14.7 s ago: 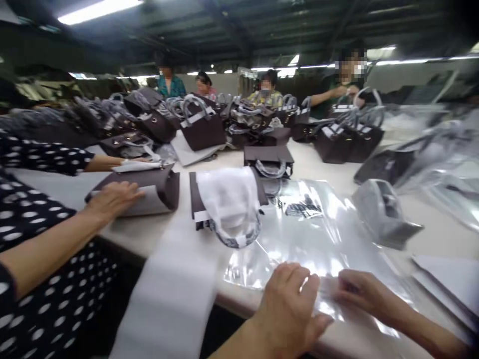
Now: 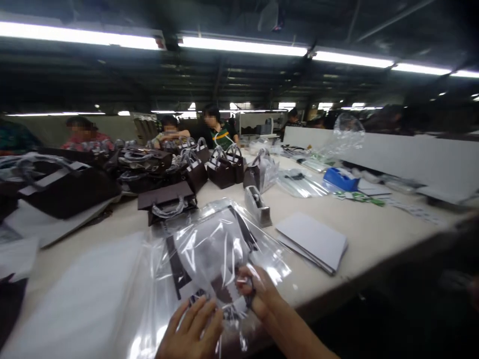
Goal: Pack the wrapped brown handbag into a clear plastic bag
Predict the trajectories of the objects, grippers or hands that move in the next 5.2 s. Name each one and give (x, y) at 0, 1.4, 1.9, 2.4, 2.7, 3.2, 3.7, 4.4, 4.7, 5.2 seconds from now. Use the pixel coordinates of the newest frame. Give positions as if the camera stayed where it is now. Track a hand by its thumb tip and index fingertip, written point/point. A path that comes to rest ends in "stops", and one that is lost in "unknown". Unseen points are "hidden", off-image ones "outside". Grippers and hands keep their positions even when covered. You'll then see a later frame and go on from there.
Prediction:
wrapped brown handbag: (212, 259) (202, 240) (202, 240) (202, 240) (202, 240) (202, 240) (205, 238) (206, 232) stops
clear plastic bag: (210, 269) (202, 259) (184, 254) (202, 243) (202, 249) (208, 246) (203, 249) (204, 246) stops
white and brown cardboard sheet: (312, 238) hidden (238, 287) (201, 232) (204, 231) (204, 231) (206, 226) stops
white and brown cardboard sheet: hidden (313, 235) (313, 235) (313, 235) (313, 235) (313, 235) (301, 252) (276, 288) (256, 277) (239, 274)
left hand: (211, 320)/(225, 306) (202, 239)/(205, 245) (178, 261)/(193, 253) (207, 265)/(215, 268) (212, 267)/(216, 254) (231, 296)/(234, 264) (213, 275)/(220, 273) (224, 268)/(220, 267) (227, 268)/(224, 265) (230, 262)/(225, 261)

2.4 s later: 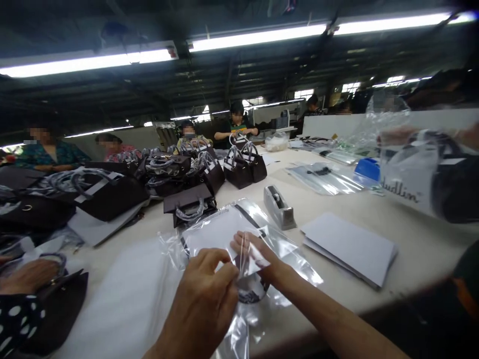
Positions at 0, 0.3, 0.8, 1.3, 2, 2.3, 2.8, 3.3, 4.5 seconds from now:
wrapped brown handbag: (223, 242) (223, 242) (223, 242) (226, 242) (226, 237) (228, 235) (228, 235) (224, 232) (208, 221)
clear plastic bag: (223, 254) (223, 255) (229, 254) (224, 255) (225, 251) (227, 250) (226, 250) (225, 247) (203, 204)
white and brown cardboard sheet: (221, 237) (224, 236) (224, 236) (226, 232) (227, 230) (229, 231) (228, 231) (223, 224) (177, 186)
white and brown cardboard sheet: (349, 246) (349, 246) (349, 246) (336, 266) (308, 307) (283, 289) (263, 282) (248, 256) (235, 204)
left hand: (229, 277)/(238, 280) (234, 274)/(237, 260) (257, 309)/(258, 274) (236, 283)/(243, 281) (247, 276)/(243, 274) (250, 275)/(246, 271) (252, 270)/(247, 268) (244, 251)/(242, 249) (117, 151)/(116, 151)
right hand: (234, 250)/(229, 246) (296, 276)/(289, 265) (351, 251)/(344, 249) unknown

